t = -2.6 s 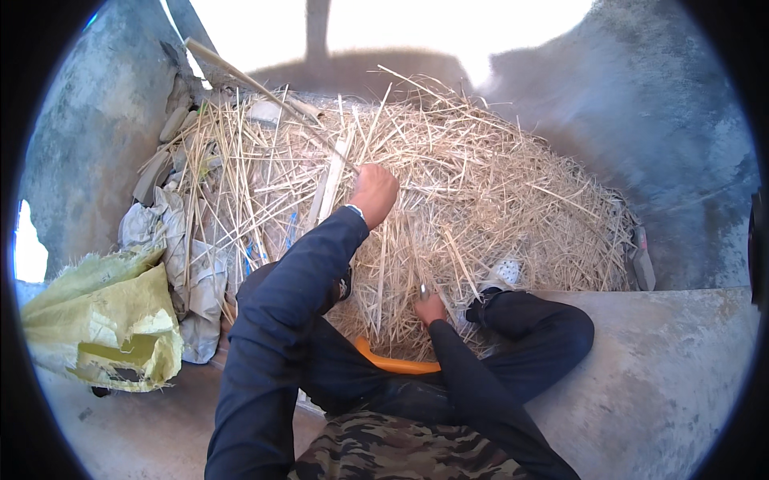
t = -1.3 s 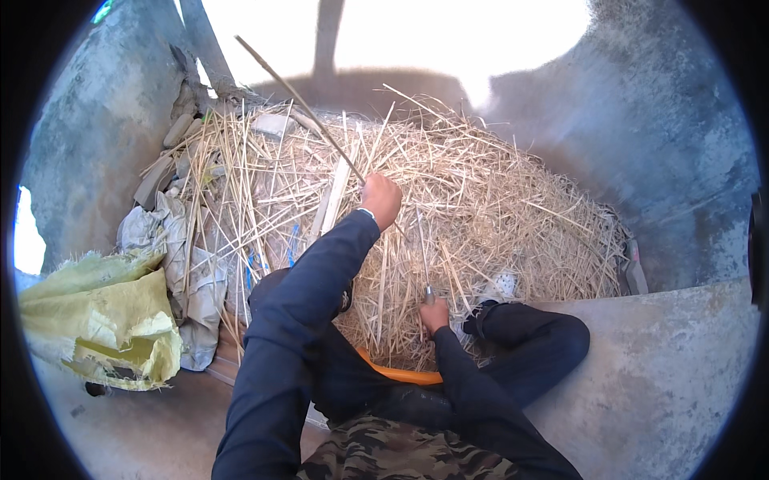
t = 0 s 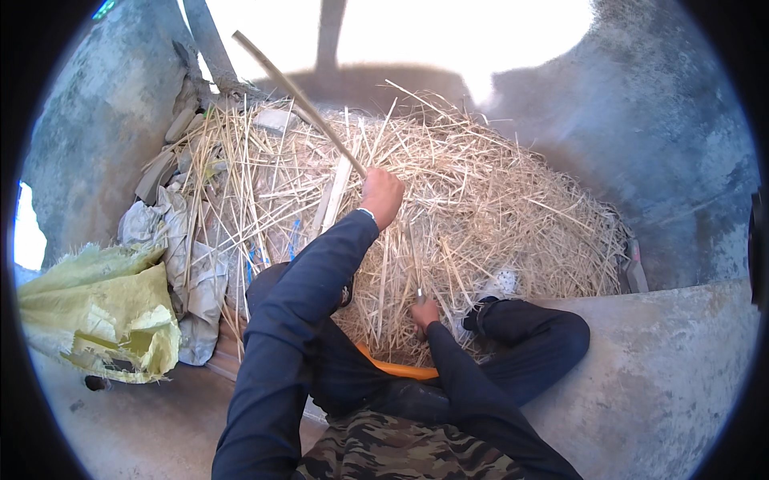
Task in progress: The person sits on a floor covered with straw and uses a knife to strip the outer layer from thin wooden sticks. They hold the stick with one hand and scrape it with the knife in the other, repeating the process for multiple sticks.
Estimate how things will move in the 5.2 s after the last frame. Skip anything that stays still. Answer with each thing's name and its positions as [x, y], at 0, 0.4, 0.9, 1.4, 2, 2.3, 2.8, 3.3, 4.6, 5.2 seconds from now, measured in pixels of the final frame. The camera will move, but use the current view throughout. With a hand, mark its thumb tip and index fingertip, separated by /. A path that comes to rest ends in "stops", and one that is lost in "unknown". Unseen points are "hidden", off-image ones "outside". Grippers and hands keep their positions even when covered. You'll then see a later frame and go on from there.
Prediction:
thin bamboo stick: [357, 168] [348, 168] [347, 169] [271, 155] [298, 66] [321, 84] [354, 93] [361, 122] [395, 131] [394, 137]
long machete knife: [416, 264] [413, 257] [423, 259] [426, 259] [450, 245] [448, 242] [447, 245] [452, 243] [396, 224] [396, 217]
left hand: [389, 191]/[385, 195] [382, 192]/[379, 194] [382, 192]/[379, 191] [335, 149]/[327, 149] [312, 74]/[311, 70] [338, 80]/[335, 80] [375, 99]/[368, 95] [371, 95]/[380, 97] [375, 81]/[382, 128] [377, 79]/[388, 124]
right hand: [415, 304]/[416, 304] [413, 298]/[418, 293] [418, 300]/[424, 298] [427, 308]/[427, 305] [446, 331]/[443, 324] [445, 333]/[443, 327] [449, 344]/[447, 337] [448, 340]/[446, 333] [394, 302]/[398, 288] [396, 295]/[401, 287]

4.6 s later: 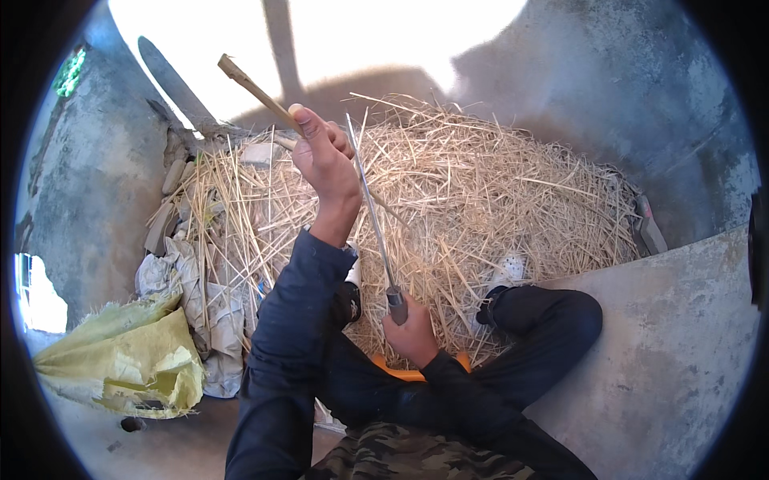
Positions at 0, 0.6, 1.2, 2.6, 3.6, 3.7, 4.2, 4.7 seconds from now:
long machete knife: [379, 234] [377, 227] [387, 239] [382, 236] [382, 250] [373, 235] [389, 244] [387, 261]
left hand: [294, 111]/[321, 150] [297, 108]/[325, 145] [307, 104]/[336, 144] [272, 116]/[304, 152] [288, 113]/[314, 153] [289, 110]/[313, 151] stops
right hand: [389, 311]/[392, 296] [391, 303]/[396, 295] [399, 306]/[403, 302] [388, 313]/[392, 305] [382, 312]/[388, 296] [381, 317]/[386, 298] [390, 323]/[396, 309] [405, 335]/[408, 323]

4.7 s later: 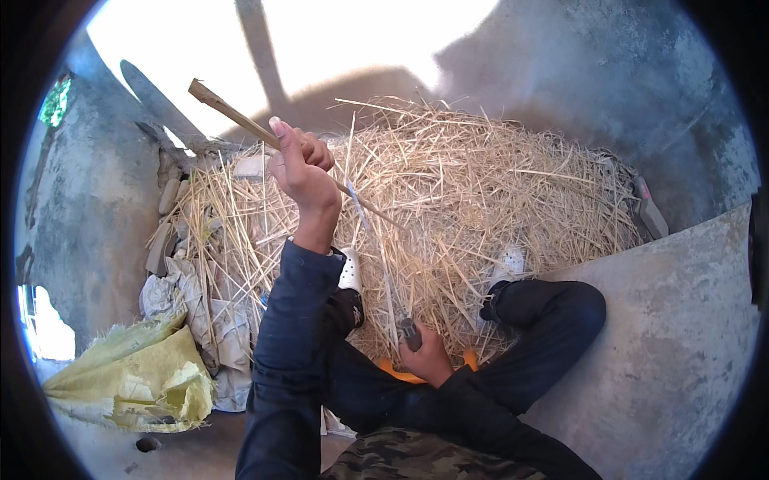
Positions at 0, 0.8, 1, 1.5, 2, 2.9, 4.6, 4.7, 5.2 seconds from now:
thin bamboo stick: [312, 168] [322, 158] [331, 158] [320, 157] [326, 155] [332, 151] [328, 156] [327, 158] [322, 166]
long machete knife: [383, 266] [386, 256] [371, 241] [380, 246] [400, 262] [387, 249] [354, 233] [351, 227] [354, 239]
left hand: [269, 123]/[295, 162] [282, 125]/[304, 136] [300, 123]/[312, 138] [293, 122]/[304, 142] [294, 120]/[306, 133] [301, 120]/[321, 119] [288, 121]/[299, 117] [287, 121]/[299, 118] [276, 129]/[291, 127]
right hand: [406, 339]/[409, 327] [388, 342]/[392, 336] [387, 334]/[392, 326] [392, 332]/[396, 319] [408, 328]/[412, 323] [390, 321]/[395, 308] [368, 326]/[374, 306] [368, 324]/[374, 304] [374, 319]/[378, 302]

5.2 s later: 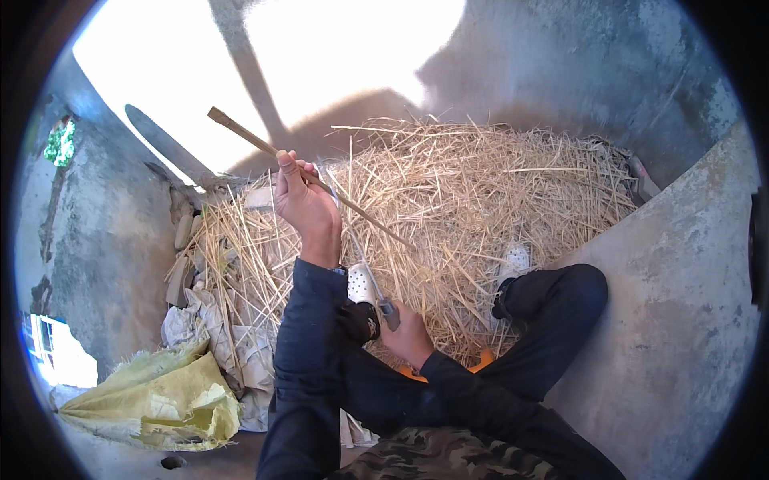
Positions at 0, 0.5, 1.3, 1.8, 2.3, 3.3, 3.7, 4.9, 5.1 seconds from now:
thin bamboo stick: [324, 188] [325, 189] [310, 185] [189, 263] [256, 277] [271, 296] [271, 296] hidden hidden
long machete knife: [361, 252] [384, 257] [432, 301] [440, 285] [421, 303] [450, 285] stops
wide bamboo slat: hidden hidden hidden [325, 278] [325, 278] [330, 299] [320, 301] [271, 262] [227, 323]
left hand: [280, 159]/[293, 157] [284, 159]/[297, 154] [266, 163]/[277, 160] [106, 351]/[111, 339] [286, 331]/[289, 337] [352, 349]/[340, 351] [344, 348]/[336, 356] [274, 335]/[260, 333] [258, 320]/[230, 334]
right hand: [386, 323]/[388, 307] [398, 321]/[402, 310] [450, 344]/[453, 339] [451, 333]/[454, 333] [451, 341]/[452, 340] [475, 343]/[478, 338] [476, 340]/[477, 336] [465, 330]/[468, 329] [462, 331]/[465, 329]

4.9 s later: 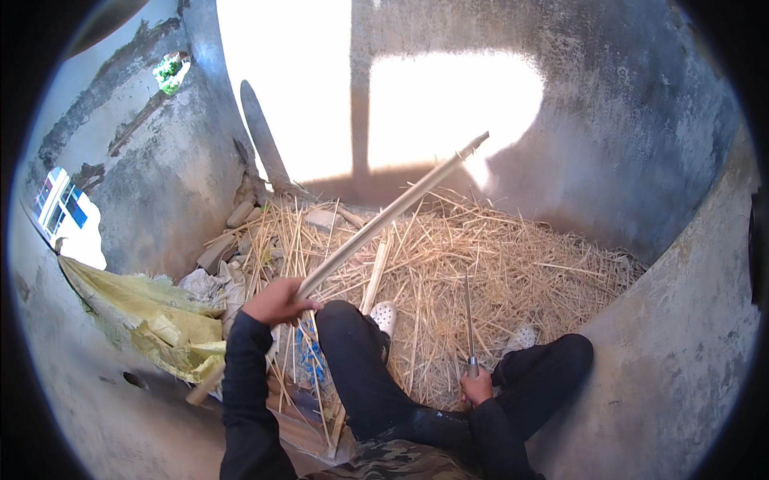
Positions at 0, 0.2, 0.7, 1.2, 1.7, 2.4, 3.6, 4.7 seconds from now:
long machete knife: [470, 330] [468, 335] [471, 348] [464, 330] [456, 325] [448, 342] [444, 336] [448, 348]
wide bamboo slat: [348, 250] [291, 278] [329, 217] [381, 214] [365, 219] [355, 228] [340, 245] [365, 232]
left hand: [323, 304]/[309, 301] [319, 286]/[287, 289] [360, 246]/[329, 234] [404, 245]/[399, 240] [392, 253]/[385, 244] [384, 260]/[376, 249] [364, 268]/[358, 257] [382, 253]/[380, 249]
right hand: [464, 378]/[467, 377] [462, 378]/[465, 377] [460, 378]/[463, 379] [453, 373]/[458, 369] [447, 358]/[450, 356] [445, 369]/[449, 372] stops

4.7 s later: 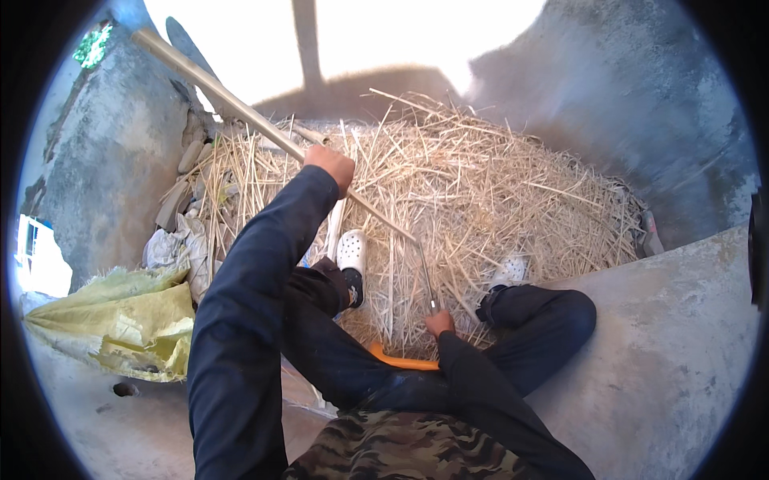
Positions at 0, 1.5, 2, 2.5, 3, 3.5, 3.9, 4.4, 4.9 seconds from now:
long machete knife: [427, 281] [427, 281] [428, 273] [426, 271] [428, 266] [426, 263] [435, 226] [424, 267] [424, 220]
wide bamboo slat: [312, 162] [324, 146] [316, 154] [311, 158] [317, 160] [313, 165] [308, 167] [307, 155] [306, 150]
left hand: [335, 186]/[333, 181] [352, 183]/[347, 167] [336, 189]/[332, 179] [340, 188]/[338, 179] [343, 191]/[339, 179] [340, 193]/[338, 182] [339, 201]/[332, 182] [340, 192]/[333, 175] [339, 180]/[334, 169]
right hand: [423, 307]/[429, 309] [430, 314]/[435, 313] [423, 300]/[427, 304] [427, 297]/[431, 296] [426, 302]/[431, 297] [429, 299]/[433, 297] [428, 290]/[432, 290] [426, 306]/[426, 310] [422, 280]/[426, 277]

